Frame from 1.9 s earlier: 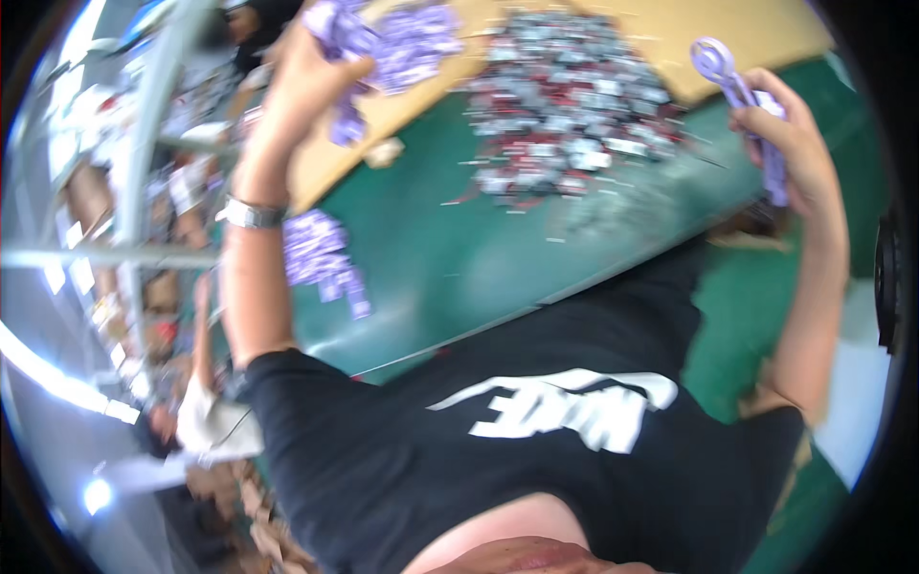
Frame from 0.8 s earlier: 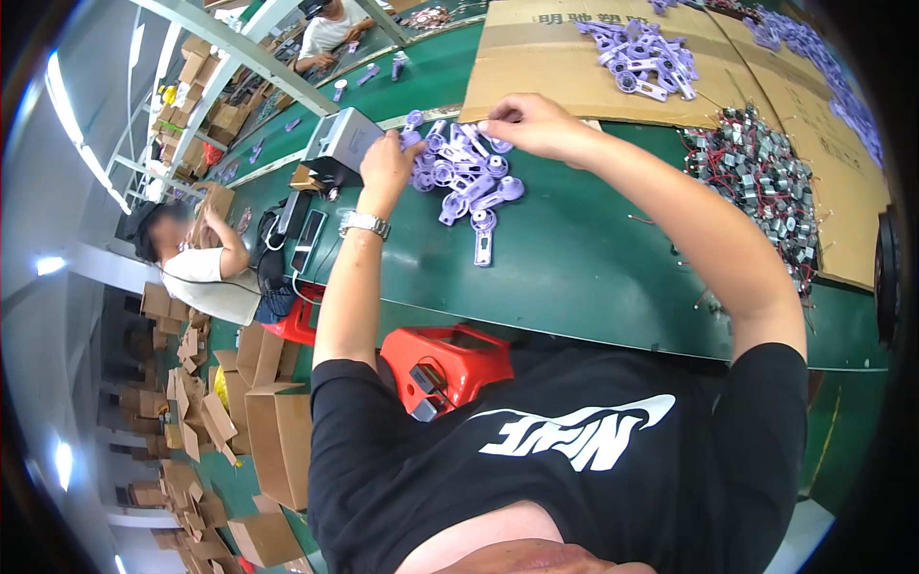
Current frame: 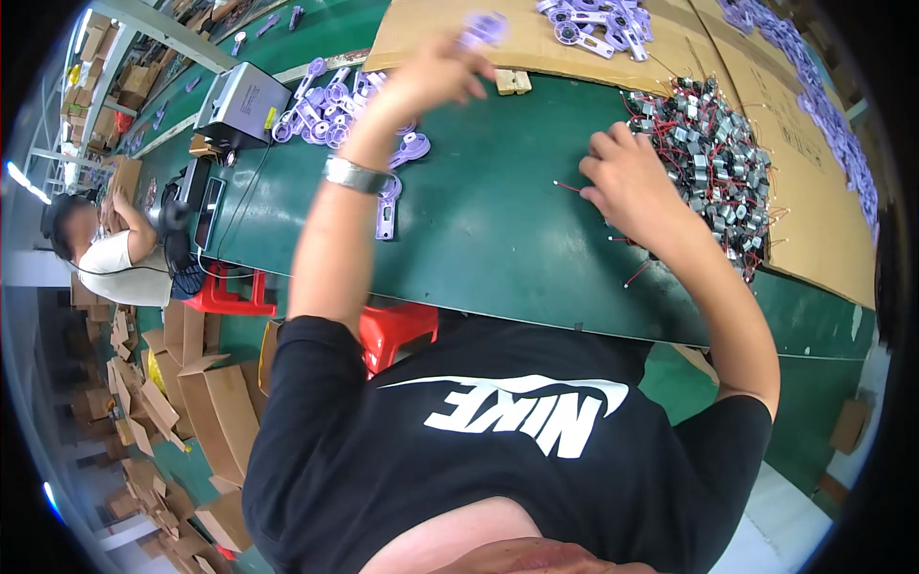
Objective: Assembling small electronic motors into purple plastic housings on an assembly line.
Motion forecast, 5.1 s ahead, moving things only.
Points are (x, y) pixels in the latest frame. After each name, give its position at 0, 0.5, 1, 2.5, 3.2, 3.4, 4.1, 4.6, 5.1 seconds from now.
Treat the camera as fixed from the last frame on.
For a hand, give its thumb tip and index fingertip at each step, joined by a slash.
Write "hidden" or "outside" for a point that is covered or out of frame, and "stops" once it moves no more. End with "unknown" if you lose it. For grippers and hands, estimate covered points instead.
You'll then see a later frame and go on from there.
purple plastic housing: (475, 36) (548, 93) (583, 112) (577, 114) (581, 122) (581, 124) (580, 129) (581, 119) (600, 134)
small motor with red and black wires: hidden (629, 153) hidden (602, 125) (597, 123) (598, 122) (588, 126) (589, 117) (606, 132)
left hand: (480, 56)/(482, 51) (545, 89)/(556, 105) (576, 109)/(587, 101) (564, 108)/(573, 106) (569, 116)/(573, 120) (569, 117)/(569, 122) (569, 117)/(573, 116) (567, 113)/(572, 108) (586, 129)/(591, 123)
right hand: (592, 187)/(589, 172) (606, 106)/(602, 109) (609, 124)/(609, 115) (605, 135)/(594, 101) (601, 134)/(594, 110) (606, 130)/(596, 107) (598, 133)/(587, 114) (593, 132)/(592, 101) (602, 136)/(593, 121)

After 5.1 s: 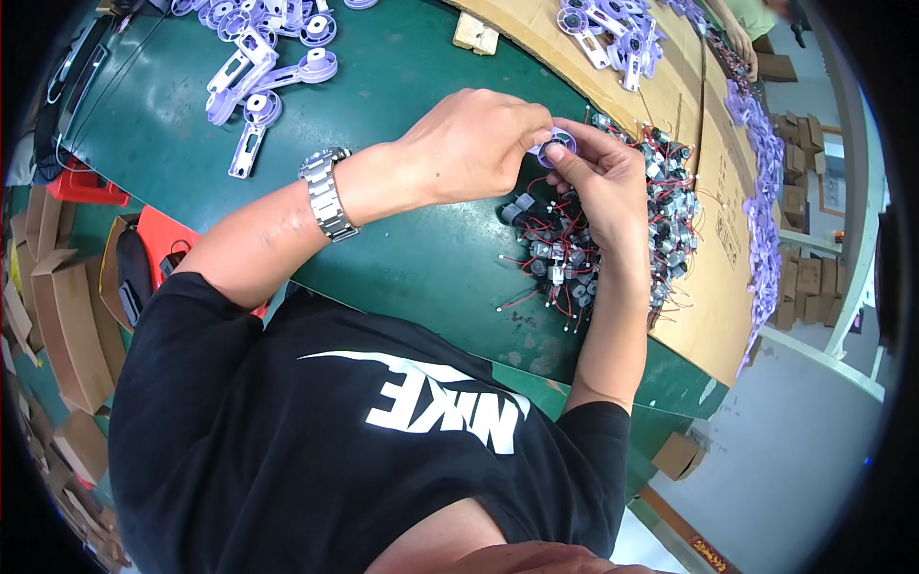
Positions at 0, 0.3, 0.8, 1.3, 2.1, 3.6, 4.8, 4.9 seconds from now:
purple plastic housing: (549, 145) (541, 135) (560, 138) (633, 56) hidden hidden hidden hidden
purple plastic housing: hidden hidden hidden hidden (452, 9) (529, 85) stops
small motor with red and black wires: (515, 210) (515, 210) (515, 210) (515, 210) (562, 189) (552, 168) hidden hidden
left hand: (538, 135)/(547, 130) (532, 120)/(534, 122) (547, 123)/(555, 121) outside (462, 47)/(448, 1) (529, 64)/(552, 81) (544, 82)/(562, 76) (543, 81)/(560, 74)
right hand: (548, 147)/(546, 124) (542, 143)/(540, 118) (560, 135)/(551, 118) (649, 21)/(637, 20) (559, 188)/(562, 176) (567, 126)/(550, 136) (544, 120)/(561, 108) (544, 120)/(565, 105)

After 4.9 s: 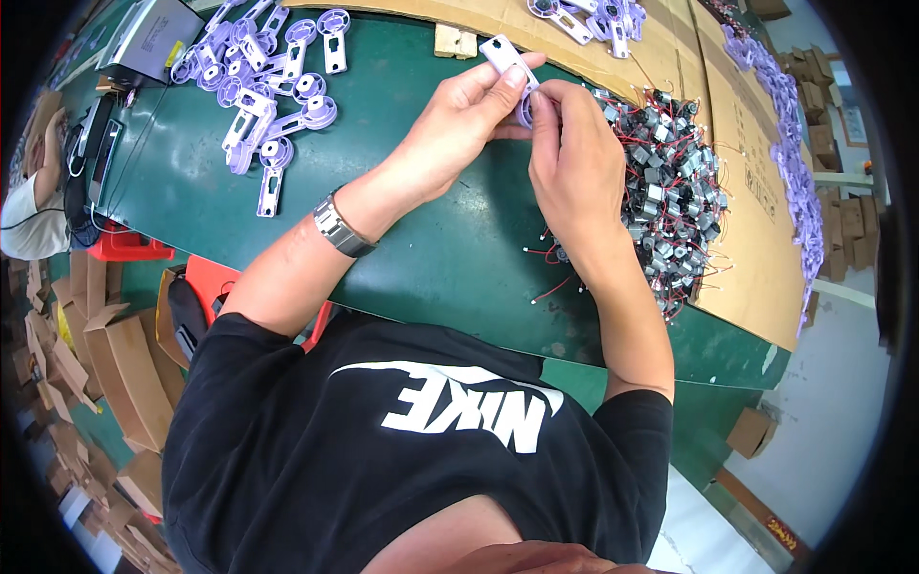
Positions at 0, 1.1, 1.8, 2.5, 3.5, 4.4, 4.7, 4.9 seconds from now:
purple plastic housing: (514, 77) (517, 79) (523, 86) (527, 96) (528, 87) (538, 98) (540, 103) (541, 106)
left hand: (517, 69)/(537, 59) (522, 77)/(534, 71) (531, 82)/(534, 75) (536, 93)/(544, 84) (539, 103)/(543, 80) (537, 113)/(549, 82) (539, 122)/(552, 93) (541, 125)/(555, 95)
right hand: (530, 107)/(546, 88) (552, 109)/(554, 86) (567, 94)/(553, 86) (571, 106)/(569, 89) (560, 124)/(565, 98) (549, 124)/(533, 88) (548, 131)/(531, 99) (543, 126)/(531, 96)

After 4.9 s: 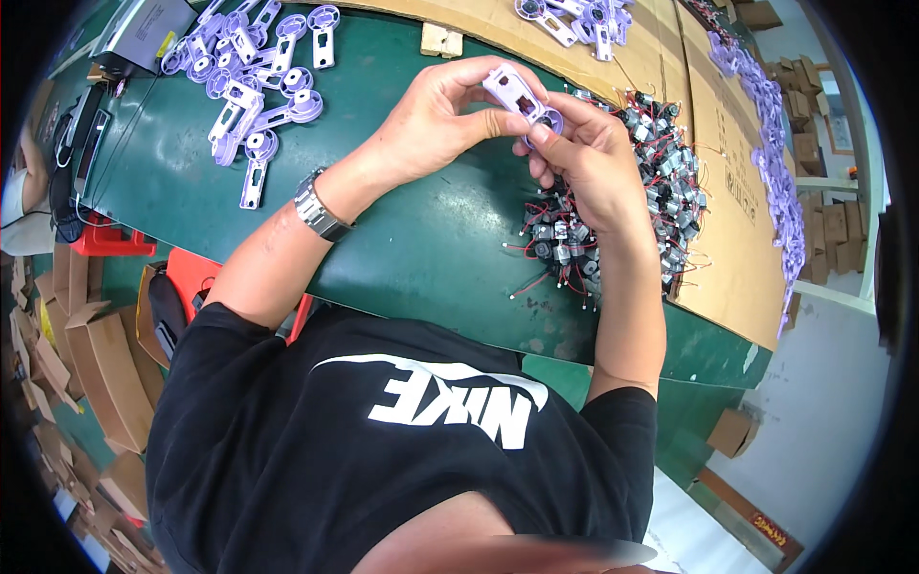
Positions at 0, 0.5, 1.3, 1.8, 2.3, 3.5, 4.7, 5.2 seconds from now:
purple plastic housing: (323, 34) (323, 34) (427, 57) (501, 84) (511, 101) (510, 99) (504, 93) (505, 93)
small motor with red and black wires: hidden hidden (540, 150) (611, 110) hidden (578, 131) (562, 106) (549, 104)
left hand: (524, 122)/(538, 94) (520, 101)/(536, 74) (378, 31)/(355, 15) (481, 85)/(495, 62) (485, 97)/(519, 79) (487, 98)/(520, 79) (493, 99)/(516, 74) (496, 97)/(518, 73)
right hand: (525, 124)/(515, 96) (537, 99)/(516, 81) (543, 154)/(532, 129) (571, 101)/(573, 90) (549, 112)/(554, 116) (547, 106)/(549, 99) (546, 116)/(571, 78) (553, 112)/(558, 91)

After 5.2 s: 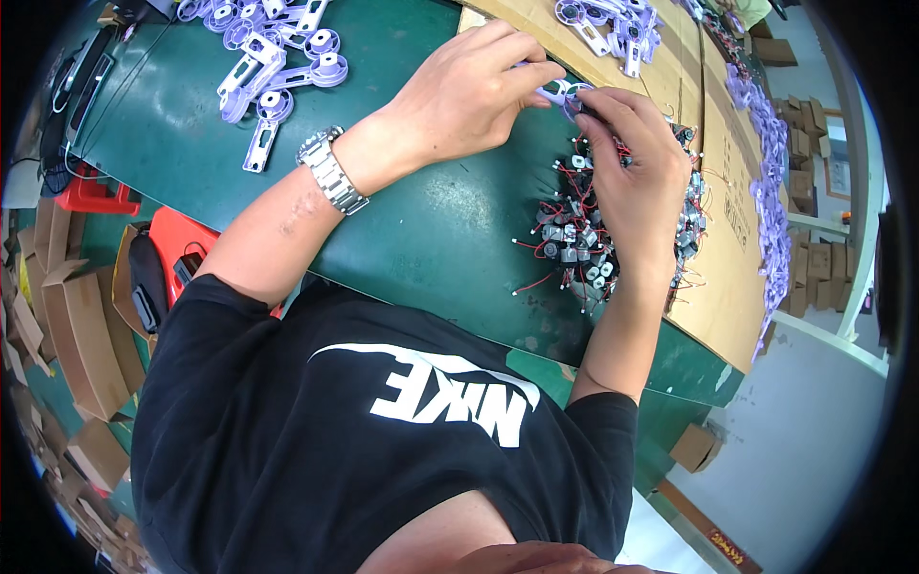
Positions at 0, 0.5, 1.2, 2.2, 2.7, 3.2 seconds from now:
purple plastic housing: (557, 93) (562, 105) (567, 125) (563, 106) hidden hidden
small motor with red and black wires: (586, 110) (584, 117) (581, 132) (581, 116) hidden hidden
left hand: (531, 94)/(560, 75) (530, 99)/(563, 84) (538, 118)/(576, 108) (534, 102)/(571, 89) (531, 65)/outside (498, 40)/outside
right hand: (588, 119)/(598, 100) (581, 126)/(587, 98) (577, 131)/(569, 104) (577, 114)/(566, 94) (646, 50)/(640, 51) (672, 471)/(673, 441)

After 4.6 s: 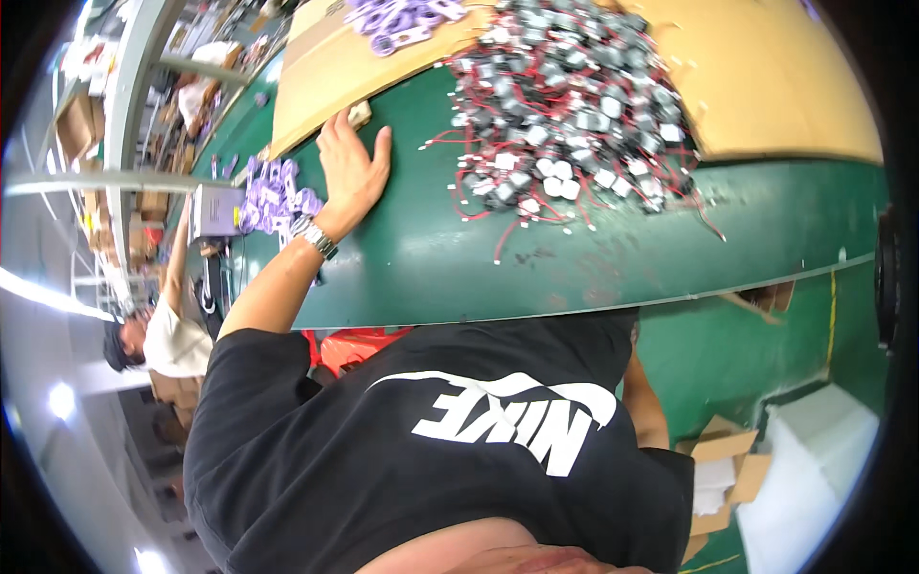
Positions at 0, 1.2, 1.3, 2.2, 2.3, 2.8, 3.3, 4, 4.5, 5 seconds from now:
purple plastic housing: hidden (345, 134) (380, 127) (414, 125) (411, 122) (403, 125) (406, 128) stops
small motor with red and black wires: hidden hidden hidden (426, 118) (440, 128) (436, 136) (433, 144) (430, 131) hidden hidden
left hand: (395, 132)/(358, 103) (350, 145)/(335, 137) (384, 142)/(370, 132) (419, 138)/(407, 115) (417, 138)/(404, 115) (409, 137)/(392, 117) (412, 141)/(396, 120) stops
right hand: (626, 290)/(628, 286) (485, 133)/(486, 124) (481, 126)/(482, 117) (406, 102)/(406, 99) (406, 104)/(401, 99) (411, 112)/(407, 105) (421, 122)/(417, 118) (425, 113)/(415, 110) (423, 119)/(416, 114) (423, 126)/(408, 115)

